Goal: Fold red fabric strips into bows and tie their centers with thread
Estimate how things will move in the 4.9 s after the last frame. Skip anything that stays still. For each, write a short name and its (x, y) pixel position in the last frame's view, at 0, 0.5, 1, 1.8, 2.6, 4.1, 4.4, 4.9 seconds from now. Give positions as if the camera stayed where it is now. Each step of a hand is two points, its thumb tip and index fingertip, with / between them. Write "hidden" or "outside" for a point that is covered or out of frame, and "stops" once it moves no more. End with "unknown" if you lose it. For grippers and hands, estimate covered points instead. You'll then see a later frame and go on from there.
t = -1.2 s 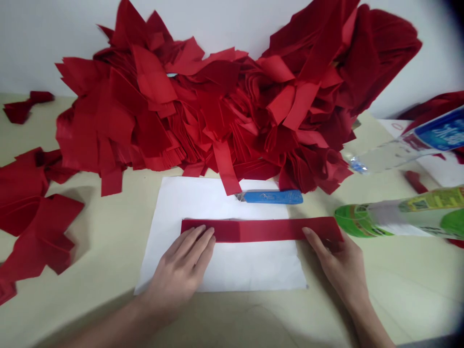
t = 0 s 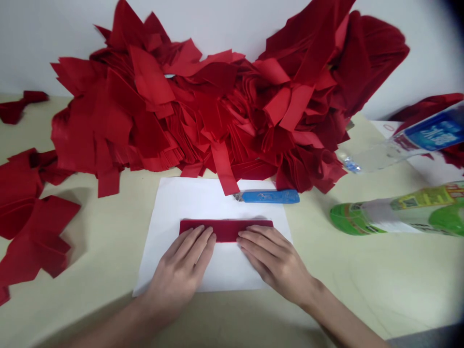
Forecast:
left hand: (199, 253)/(216, 238) (197, 252)/(219, 234) (196, 253)/(220, 234) (208, 243)/(222, 237) (220, 218)/(224, 226) (219, 222)/(224, 226) (220, 222)/(226, 225) (226, 218)/(228, 231)
right hand: (249, 249)/(237, 242) (272, 241)/(267, 235) (275, 239)/(270, 235) (239, 248)/(230, 244) (239, 230)/(232, 231) (236, 222)/(231, 227) stops

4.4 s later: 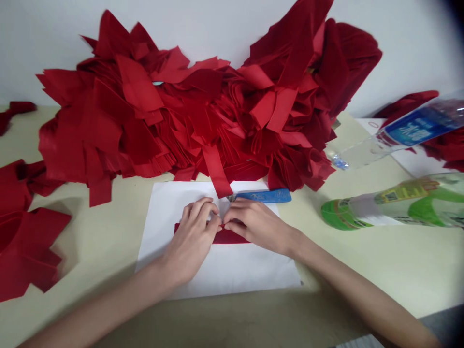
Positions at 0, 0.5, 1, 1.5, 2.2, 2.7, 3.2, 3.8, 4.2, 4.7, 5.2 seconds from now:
left hand: (214, 224)/(219, 227) (219, 220)/(222, 232) (222, 214)/(224, 226) (218, 248)/(221, 258) (214, 230)/(215, 246) (210, 228)/(215, 242) (222, 223)/(217, 231) (215, 243)/(216, 247) (212, 243)/(214, 249) (220, 233)/(217, 244) (217, 233)/(219, 240)
right hand: (228, 222)/(224, 227) (227, 224)/(224, 230) (228, 218)/(229, 223) (227, 251)/(226, 255) (229, 232)/(227, 240) (230, 225)/(234, 232) (230, 225)/(226, 231) (230, 234)/(228, 239) (231, 246)/(227, 243) (227, 237)/(225, 235) (227, 234)/(229, 234)

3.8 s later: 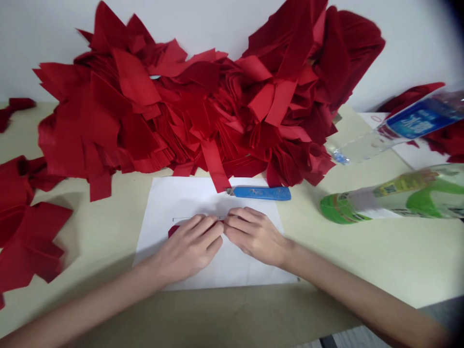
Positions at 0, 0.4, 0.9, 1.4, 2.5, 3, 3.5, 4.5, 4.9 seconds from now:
red fabric strip: (222, 225) (221, 224) (220, 226) (221, 227) (220, 230) (219, 231) (219, 230) (238, 219) (227, 234)
left hand: (214, 236)/(215, 240) (211, 236)/(213, 242) (218, 226)/(215, 237) (216, 227)/(218, 234) (209, 235)/(216, 235) (213, 230)/(214, 237) (215, 230)/(216, 232) (218, 215)/(223, 211) (223, 231)/(226, 221)
right hand: (229, 228)/(226, 232) (230, 239)/(226, 236) (226, 230)/(224, 229) (226, 227)/(228, 228) (226, 239)/(226, 238) (227, 238)/(225, 234) (224, 231)/(226, 231) (239, 215)/(235, 227) (230, 232)/(222, 239)

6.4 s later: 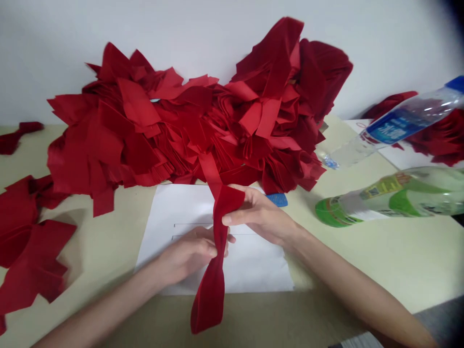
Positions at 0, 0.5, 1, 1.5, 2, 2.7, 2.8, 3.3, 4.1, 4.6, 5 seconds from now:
red fabric strip: (220, 249) (221, 248) (190, 199) (193, 200) (210, 205) (215, 209) (215, 209) (223, 225) (236, 259) (235, 267) (231, 290)
left hand: (217, 257)/(228, 242) (215, 256)/(229, 239) (188, 196)/(186, 196) (192, 197)/(191, 197) (207, 205)/(202, 211) (215, 212)/(212, 204) (216, 211)/(212, 203) (225, 224)/(221, 218) (240, 272)/(239, 263) (236, 279)/(240, 271) (232, 303)/(231, 284)
right hand: (222, 221)/(224, 214) (234, 196)/(246, 181) (212, 223)/(208, 223) (216, 232)/(221, 231) (210, 212)/(212, 207) (222, 208)/(214, 211) (222, 209)/(216, 212) (228, 186)/(224, 199) (224, 220)/(200, 190) (225, 201)/(216, 197) (216, 215)/(224, 229)

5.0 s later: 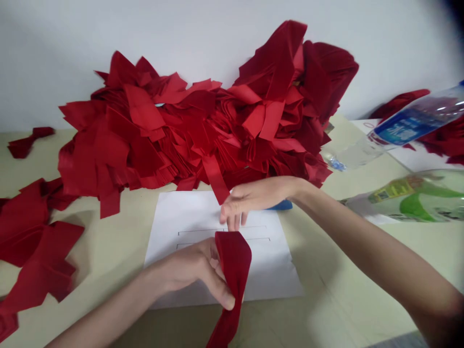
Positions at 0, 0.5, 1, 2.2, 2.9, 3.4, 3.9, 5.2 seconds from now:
red fabric strip: (235, 295) (224, 264) (223, 257) (200, 206) (205, 206) (207, 213) (212, 218) (224, 244)
thin white thread: hidden hidden hidden hidden hidden hidden (378, 219) (328, 231)
green-labeled bottle wound with thread: (394, 201) (394, 201) (394, 201) (394, 201) (394, 201) (394, 201) (394, 201) (405, 218)
left hand: (236, 308)/(236, 288) (219, 270)/(225, 261) (218, 265)/(222, 262) (201, 205)/(199, 202) (204, 208)/(200, 203) (208, 214)/(204, 211) (210, 220)/(209, 215) (227, 248)/(227, 245)
right hand: (220, 219)/(228, 232) (232, 249)/(212, 222) (230, 216)/(227, 207) (225, 191)/(216, 194) (245, 199)/(242, 198) (311, 176)/(303, 173) (375, 235)/(363, 210) (254, 212)/(254, 223)

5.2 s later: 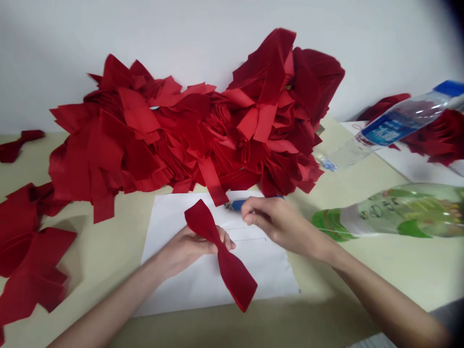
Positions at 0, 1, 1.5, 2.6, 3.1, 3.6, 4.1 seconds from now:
thin white thread: (319, 229) (340, 234) (230, 235) (228, 236) stops
green-labeled bottle wound with thread: (388, 215) (386, 214) (377, 214) stops
left hand: (223, 250)/(223, 246) (221, 247)/(222, 242) (226, 240)/(224, 238) (229, 243)/(225, 247) (227, 248)/(216, 250) (227, 240)/(220, 249) (223, 231)/(228, 234)
right hand: (249, 213)/(249, 223) (245, 218)/(251, 229) (227, 237)/(230, 247) (234, 237)/(235, 245) (231, 240)/(237, 245) (229, 239)/(238, 244) (238, 232)/(239, 243)

